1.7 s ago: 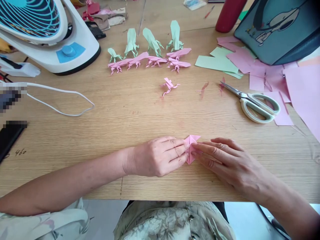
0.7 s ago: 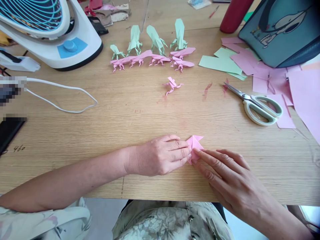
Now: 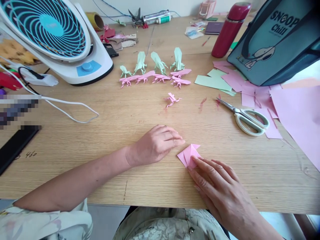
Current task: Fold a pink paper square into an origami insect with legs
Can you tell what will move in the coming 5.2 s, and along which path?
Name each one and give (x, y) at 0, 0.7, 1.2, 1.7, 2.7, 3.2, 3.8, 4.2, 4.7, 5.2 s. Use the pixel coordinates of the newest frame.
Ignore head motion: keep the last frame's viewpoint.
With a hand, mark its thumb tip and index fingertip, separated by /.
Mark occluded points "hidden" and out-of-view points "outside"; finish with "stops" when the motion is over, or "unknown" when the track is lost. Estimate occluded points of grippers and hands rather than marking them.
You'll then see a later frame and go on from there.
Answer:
partly folded pink origami paper: (189, 155) (189, 155) (189, 155) (190, 156) (189, 157) (189, 157) (189, 158) (189, 155) (189, 158) (203, 163)
left hand: (176, 145)/(186, 145) (181, 150)/(189, 148) (183, 151)/(190, 149) (178, 152)/(191, 148) (172, 151)/(193, 150) (170, 155)/(189, 151) (163, 159)/(185, 154) (162, 159)/(181, 155) (197, 148)/(188, 149) (208, 148)/(196, 149)
right hand: (201, 182)/(189, 171) (201, 183)/(188, 170) (201, 182)/(188, 170) (204, 177)/(191, 162) (201, 169)/(185, 158) (202, 169)/(185, 159) (202, 169)/(186, 159) (205, 177)/(186, 164) (205, 181)/(185, 169) (208, 162)/(202, 159)

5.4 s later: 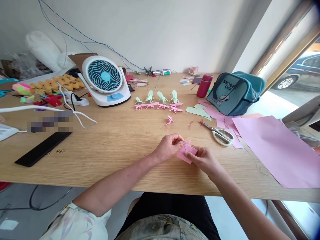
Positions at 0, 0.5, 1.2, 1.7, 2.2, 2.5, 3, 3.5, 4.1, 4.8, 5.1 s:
partly folded pink origami paper: (187, 152) (175, 139) (173, 136) (177, 138) (178, 136) (178, 135) (177, 140) (177, 140) (178, 137) stops
left hand: (190, 142)/(183, 147) (177, 129)/(171, 138) (172, 127)/(167, 137) (176, 130)/(170, 139) (178, 133)/(174, 141) (178, 133)/(173, 140) (178, 134)/(172, 138) (178, 136)/(174, 140) (179, 136)/(173, 139) (181, 138)/(176, 138) (180, 137)/(177, 138)
right hand: (184, 152)/(186, 158) (176, 146)/(178, 151) (181, 137)/(181, 143) (178, 144)/(183, 148) (179, 142)/(183, 147) (179, 140)/(183, 146) (178, 145)/(185, 149) (179, 141)/(182, 146) (181, 136)/(183, 141) (185, 142)/(182, 141) (184, 143)/(182, 142)

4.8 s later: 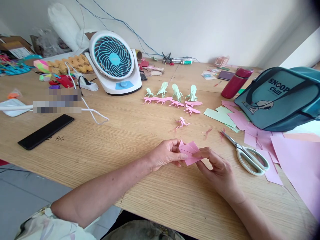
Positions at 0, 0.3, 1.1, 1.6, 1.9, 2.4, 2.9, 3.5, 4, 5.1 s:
partly folded pink origami paper: (190, 153) (189, 151) (192, 148) (192, 148) (194, 148) (194, 148) (191, 146) (187, 148) (188, 151) (190, 150)
left hand: (194, 158)/(187, 152) (193, 156)/(187, 152) (193, 161)/(188, 157) (194, 155)/(188, 157) (194, 156)/(189, 157) (196, 157)/(192, 157) (195, 155)/(191, 157) (194, 156)/(189, 159) (191, 159)/(184, 160) (185, 154)/(182, 155)
right hand: (197, 160)/(194, 160) (196, 161)/(194, 161) (195, 157)/(196, 158) (195, 156)/(200, 146) (192, 159)/(192, 159) (194, 157)/(193, 160) (198, 153)/(198, 157) (198, 152)/(195, 162) (188, 159)/(191, 162) (192, 161)/(183, 161)

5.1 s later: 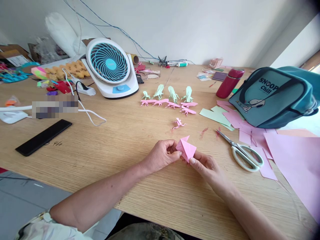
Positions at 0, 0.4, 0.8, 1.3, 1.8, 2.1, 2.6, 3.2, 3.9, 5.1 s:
partly folded pink origami paper: (186, 149) (188, 152) (188, 151) (187, 152) (189, 153) (189, 153) (187, 156) (188, 157) (186, 153) (189, 154)
left hand: (182, 154)/(179, 155) (188, 157)/(183, 158) (189, 156)/(181, 159) (189, 152)/(181, 159) (188, 152)/(181, 162) (188, 150)/(182, 161) (188, 153)/(180, 159) (190, 155)/(179, 161) (187, 150)/(178, 155) (190, 157)/(186, 159)
right hand: (187, 159)/(179, 160) (181, 164)/(180, 166) (181, 163)/(186, 167) (181, 165)/(186, 169) (181, 165)/(188, 170) (181, 165)/(191, 170) (180, 167)/(188, 171) (179, 165)/(190, 171) (182, 165)/(190, 172) (198, 161)/(189, 158)

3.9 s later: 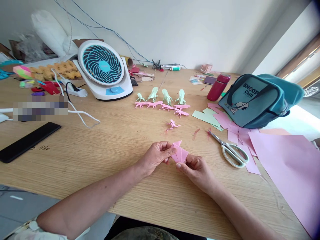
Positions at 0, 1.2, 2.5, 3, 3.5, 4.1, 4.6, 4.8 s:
partly folded pink origami paper: (179, 153) (182, 154) (180, 178) (179, 176) (182, 176) (181, 175) stops
left hand: (180, 149)/(172, 155) (183, 157)/(180, 159) (173, 177)/(187, 179) (176, 178)/(185, 178) (177, 174)/(183, 176) (177, 172)/(176, 177) (169, 168)/(175, 174) (166, 172)/(173, 174)
right hand: (175, 165)/(183, 171) (190, 160)/(183, 158) (186, 184)/(179, 182) (181, 183)/(179, 185) (185, 182)/(180, 182) (186, 185)/(177, 177) (187, 189)/(178, 178) (187, 190)/(177, 177)

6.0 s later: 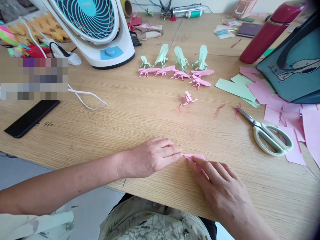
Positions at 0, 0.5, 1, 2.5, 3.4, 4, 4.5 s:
partly folded pink origami paper: (195, 159) (196, 159) (198, 161) (200, 161) (206, 176) (212, 150) (192, 131)
left hand: (173, 160)/(185, 157) (170, 160)/(189, 157) (179, 189)/(195, 161) (183, 200)/(195, 163) (199, 173)/(197, 168) (226, 162)/(203, 152) (207, 128)/(191, 130)
right hand: (205, 177)/(190, 160) (208, 178)/(192, 162) (214, 185)/(198, 165) (217, 182)/(201, 166) (228, 179)/(216, 168) (212, 154)/(214, 156) (193, 132)/(193, 144)

